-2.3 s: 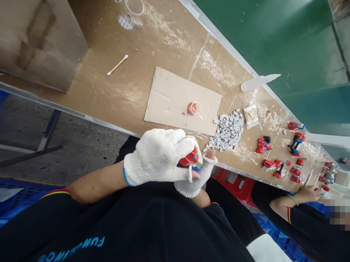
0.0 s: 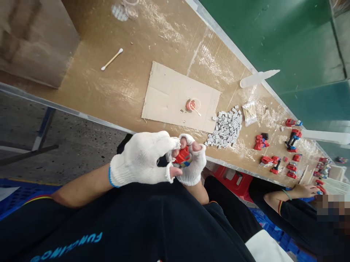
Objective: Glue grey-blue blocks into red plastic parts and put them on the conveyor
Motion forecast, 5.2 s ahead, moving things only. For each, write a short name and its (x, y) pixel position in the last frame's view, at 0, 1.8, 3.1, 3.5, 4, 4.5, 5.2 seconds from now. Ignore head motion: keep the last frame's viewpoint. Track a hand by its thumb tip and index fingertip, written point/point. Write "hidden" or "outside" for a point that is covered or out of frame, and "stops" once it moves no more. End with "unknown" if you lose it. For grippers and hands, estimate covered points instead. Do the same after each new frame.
red toy body with grey-blue block: (182, 156) (178, 164) (169, 167) (171, 163) (165, 153) (168, 156) (170, 164)
left hand: (183, 166)/(169, 155) (180, 178)/(180, 159) (164, 178)/(162, 156) (168, 174)/(175, 158) (158, 148)/(167, 148) (166, 144)/(171, 165) (177, 164)/(174, 151)
right hand: (195, 140)/(182, 147) (193, 168)/(173, 157) (163, 188)/(168, 153) (168, 186)/(172, 147) (155, 171)/(162, 139) (176, 173)/(164, 149) (161, 183)/(166, 168)

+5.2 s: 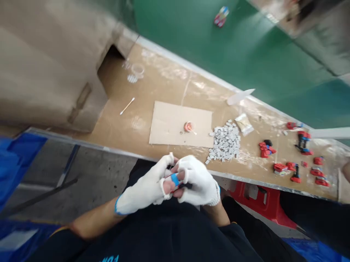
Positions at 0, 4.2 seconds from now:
left hand: (181, 177)/(179, 167) outside
right hand: (170, 196)/(172, 183) (108, 180)/(109, 174)

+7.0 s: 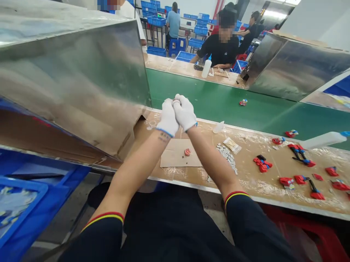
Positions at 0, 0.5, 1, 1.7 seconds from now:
handful of grey-blue blocks: (176, 103) (181, 122) (179, 126) (112, 152)
right hand: (174, 101)/(172, 107) (174, 120)/(176, 121) (184, 119)/(183, 121) outside

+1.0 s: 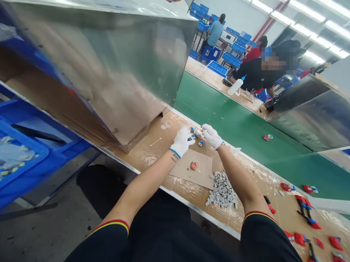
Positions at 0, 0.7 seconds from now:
handful of grey-blue blocks: (195, 136) (131, 148)
left hand: (188, 122)/(190, 127) outside
right hand: (201, 129)/(199, 131) outside/(0, 245)

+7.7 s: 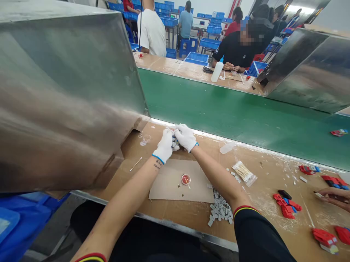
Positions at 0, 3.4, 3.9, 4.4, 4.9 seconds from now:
handful of grey-blue blocks: hidden hidden outside outside (101, 229)
left hand: (172, 127)/(172, 133) outside outside outside (103, 248)/(121, 209)
right hand: (174, 131)/(173, 135) (112, 239)/(112, 236) (105, 246)/(104, 247) (102, 249)/(98, 256) (156, 193)/(165, 198)

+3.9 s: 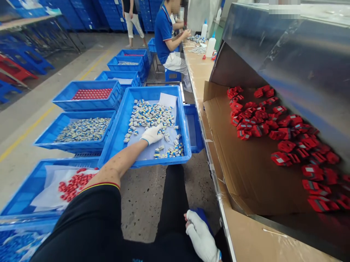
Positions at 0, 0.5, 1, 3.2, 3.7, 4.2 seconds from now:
handful of grey-blue blocks: (161, 132) (144, 131) outside hidden hidden hidden
left hand: (164, 133)/(162, 129) (146, 112)/(147, 118) outside (166, 130)/(159, 119) (167, 130)/(164, 122) (168, 128)/(165, 121)
right hand: (186, 224)/(181, 217) (188, 228)/(181, 224) outside unknown

